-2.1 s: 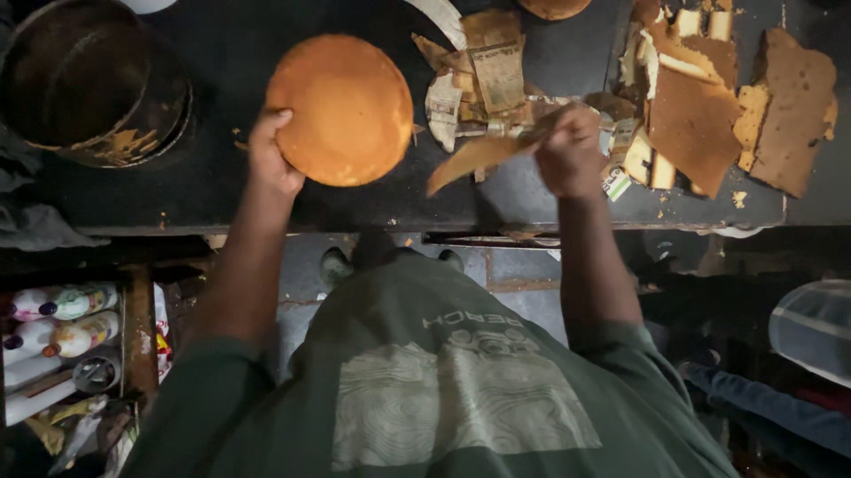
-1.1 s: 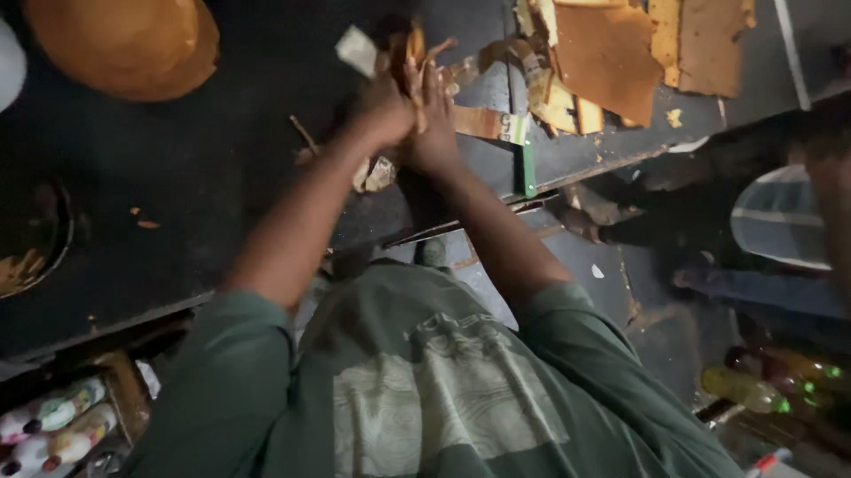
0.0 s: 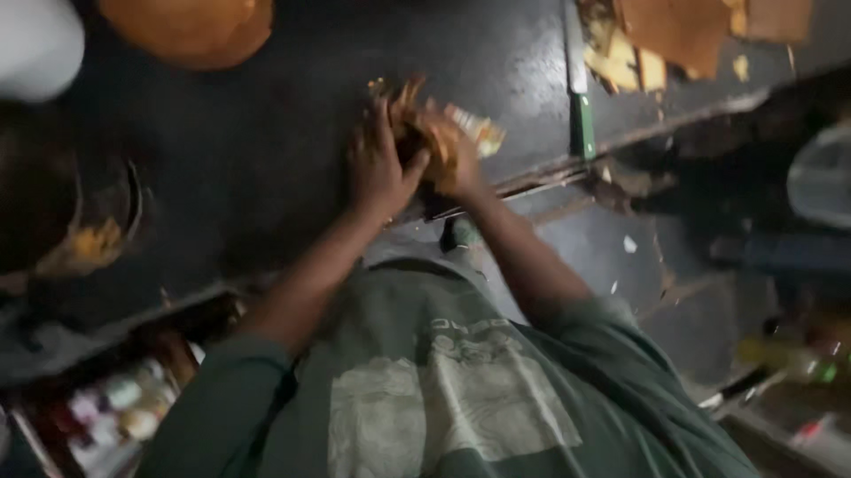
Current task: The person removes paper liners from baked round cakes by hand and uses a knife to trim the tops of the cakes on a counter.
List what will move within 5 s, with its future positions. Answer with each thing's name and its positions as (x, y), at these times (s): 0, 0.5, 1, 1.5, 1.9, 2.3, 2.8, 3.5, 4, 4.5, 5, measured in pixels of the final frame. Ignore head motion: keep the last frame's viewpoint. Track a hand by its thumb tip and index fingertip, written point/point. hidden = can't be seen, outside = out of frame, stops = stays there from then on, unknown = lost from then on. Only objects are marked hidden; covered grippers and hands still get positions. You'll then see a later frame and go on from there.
round cake: (179, 16) (179, 16) (179, 16) (179, 16) (179, 16) (179, 16) (179, 16) outside outside outside outside
bunch of used paper liners: (423, 133) (522, 224) (605, 193) (581, 131) (537, 127) (537, 127) hidden hidden hidden hidden hidden
left hand: (423, 150)/(377, 100) (525, 219)/(515, 178) (463, 197)/(470, 184) (300, 310)/(297, 309) (266, 321)/(254, 319) (426, 229)/(404, 177) (328, 32)/(323, 26) outside outside outside outside
right hand: (416, 147)/(412, 117) (500, 214)/(493, 198) (609, 177)/(595, 174) (610, 121)/(612, 119) (513, 159)/(515, 166) (419, 208)/(425, 204) (567, 136)/(557, 120) outside outside outside outside

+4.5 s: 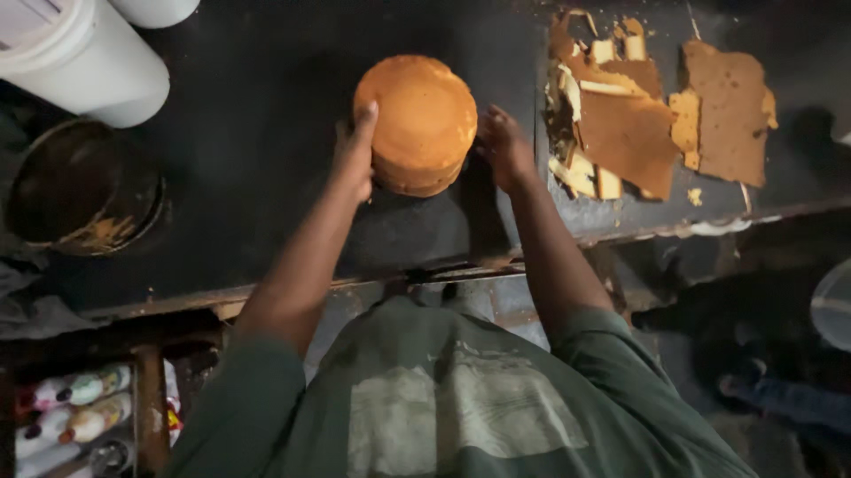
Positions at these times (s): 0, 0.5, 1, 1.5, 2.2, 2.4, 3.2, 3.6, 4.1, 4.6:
round cake: (416, 113) (428, 96) (443, 109) (449, 117) (290, 178) (286, 193) (303, 206) stops
round cake: (418, 182) (418, 182) (418, 182) (418, 182) (445, 141) (422, 140) (454, 167) (455, 143) (473, 153) (479, 155)
long knife with green handle: (543, 133) (543, 133) (543, 133) (543, 133) (543, 133) (543, 133) (571, 165) (579, 157) (520, 184) (532, 163)
left hand: (368, 115)/(353, 118) (349, 80)/(360, 82) (384, 140)/(396, 149) (419, 129)/(387, 100) (331, 217)/(296, 170) (260, 193)/(231, 171) (432, 181)/(418, 189) (444, 140)/(411, 109) (468, 156)/(447, 112) (498, 164)/(485, 119)
right hand: (487, 122)/(480, 108) (499, 138)/(500, 126) (533, 86)/(485, 78) (516, 168)/(517, 138) (478, 148)/(467, 146) (460, 143)/(461, 123) (561, 250)/(588, 215) (578, 243)/(573, 229) (551, 294)/(572, 264) (544, 251)/(548, 219)

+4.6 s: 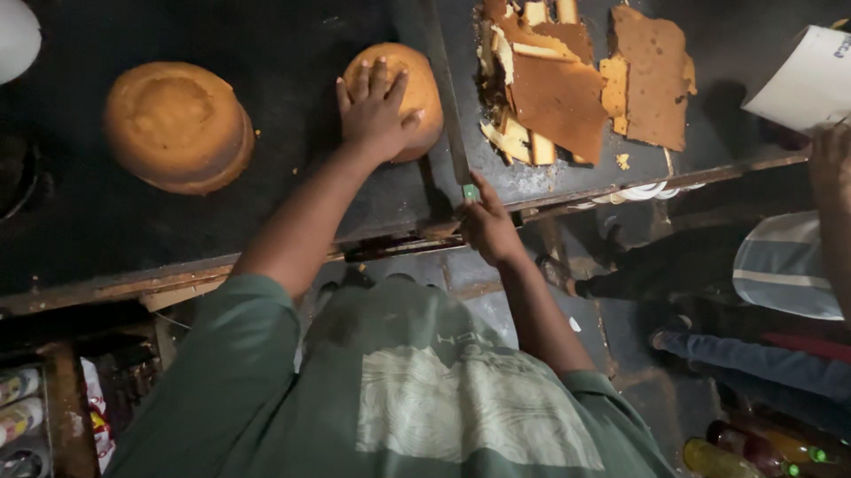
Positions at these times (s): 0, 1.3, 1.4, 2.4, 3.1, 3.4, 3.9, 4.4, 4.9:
round cake: (394, 101) (398, 98) (395, 103) (402, 101) (405, 102) (411, 106) (432, 102) (443, 106) (435, 105)
long knife with green handle: (451, 113) (431, 159) (416, 135) (425, 144) (428, 146) (431, 156) (450, 159) (438, 156) (489, 131)
round cake top slice: hidden hidden hidden hidden hidden hidden hidden (453, 97) (511, 93)
left hand: (418, 116)/(402, 69) (421, 112)/(409, 72) (405, 107)/(397, 67) (384, 109)/(354, 81) (376, 99)/(352, 79) (375, 92)/(357, 72) (415, 118)/(387, 98) (415, 127)/(400, 103) (357, 119)/(353, 108)
right hand: (467, 202)/(471, 171) (458, 254)/(462, 220) (438, 206)/(441, 174) (446, 203)/(448, 176) (440, 192)/(444, 163) (450, 238)/(452, 208) (462, 245)/(467, 215) (448, 244)/(454, 212) (497, 227)/(497, 198)

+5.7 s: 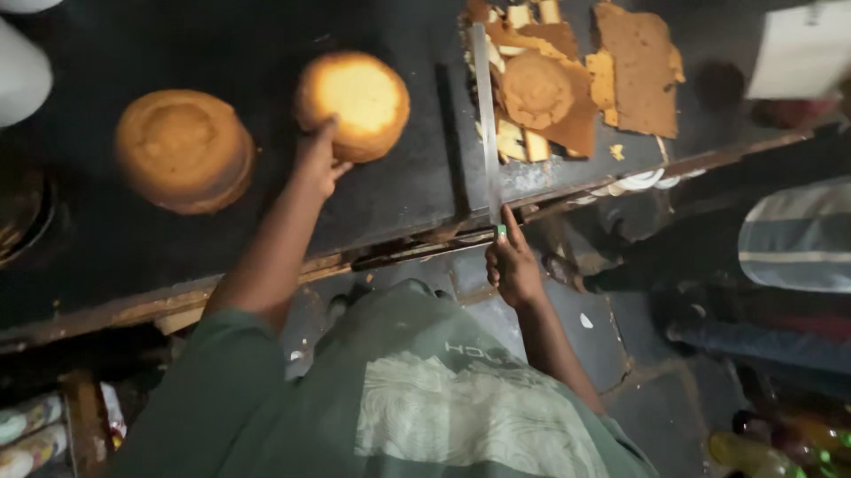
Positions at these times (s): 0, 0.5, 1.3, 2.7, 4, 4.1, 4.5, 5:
round cake: (352, 105) (378, 127) (382, 120) (383, 120) (389, 126) (389, 126) (389, 122) (384, 120)
long knife with green handle: (488, 139) (456, 134) (449, 141) (426, 107) (387, 100) (389, 112) (483, 105) (434, 98)
left hand: (339, 118)/(334, 127) (346, 136)/(333, 129) (424, 127)/(410, 86) (355, 121)/(322, 90) (368, 138)/(335, 101) (368, 139)/(335, 102) (367, 137)/(334, 100) (363, 135)/(330, 97)
right hand: (498, 237)/(505, 208) (473, 233)/(479, 202) (470, 243)/(474, 211) (452, 201)/(453, 170) (431, 203)/(430, 173) (436, 216)/(433, 186) (483, 197)/(482, 172) (456, 203)/(461, 173)

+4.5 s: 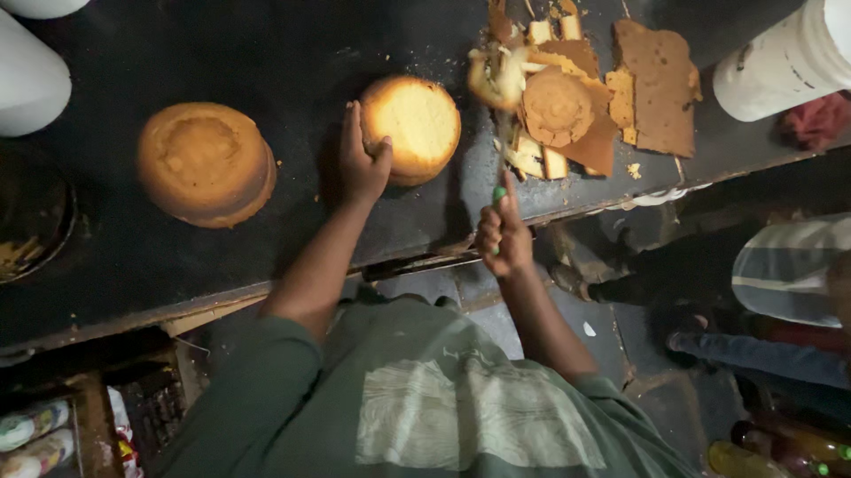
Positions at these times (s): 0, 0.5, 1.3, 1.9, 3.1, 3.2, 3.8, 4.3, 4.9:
round cake: (410, 127) (404, 125) (411, 125) (411, 128) (411, 129) (410, 129) (408, 123) (488, 101) (280, 56)
long knife with green handle: (505, 113) (455, 105) (451, 151) (417, 120) (430, 155) (414, 130) (377, 111) (384, 158) (391, 206)
left hand: (386, 141)/(356, 104) (383, 139)/(352, 101) (390, 140)/(358, 100) (388, 143)/(357, 105) (387, 144)/(355, 105) (386, 144)/(354, 105) (366, 135)/(338, 105) (517, 106)/(496, 49) (261, 67)/(202, 49)
right hand: (502, 205)/(501, 180) (474, 210)/(479, 180) (474, 250)/(476, 218) (454, 221)/(450, 187) (469, 251)/(463, 219) (458, 230)/(453, 198) (439, 205)/(430, 179) (533, 247)/(548, 224) (463, 283)/(457, 253)

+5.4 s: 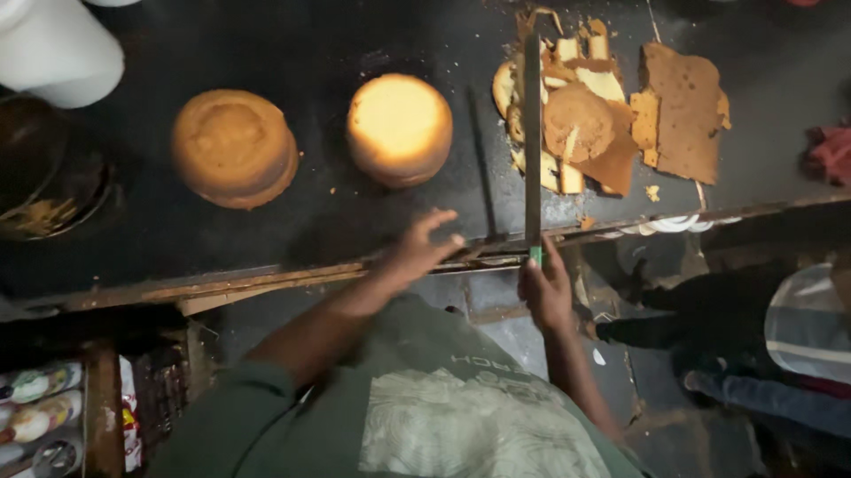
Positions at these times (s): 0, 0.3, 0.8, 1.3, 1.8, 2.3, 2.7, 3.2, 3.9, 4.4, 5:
round cake: (399, 127) (399, 127) (417, 116) (407, 103) (417, 104) (452, 129) (452, 129) (460, 137) stops
long knife with green handle: (533, 153) (510, 168) (476, 159) (458, 141) (425, 127) (587, 156) (500, 160) (503, 171) (446, 122) (426, 119) (530, 115)
left hand: (455, 226)/(440, 198) (356, 118)/(340, 105) (383, 93)/(366, 80) (388, 121)/(355, 83) (394, 120)/(361, 82) (487, 224)/(463, 197) (388, 114)/(392, 100) (412, 99)/(418, 87) (404, 91)/(405, 74) (393, 89)/(397, 73) (381, 91)/(378, 100)
right hand: (529, 261)/(538, 231) (514, 278)/(517, 251) (491, 258)/(495, 227) (468, 239)/(475, 205) (457, 225)/(458, 195) (542, 265)/(565, 237) (511, 263)/(515, 234) (509, 268)/(513, 239) (463, 218)/(465, 187) (452, 226)/(454, 196) (520, 214)/(537, 175)

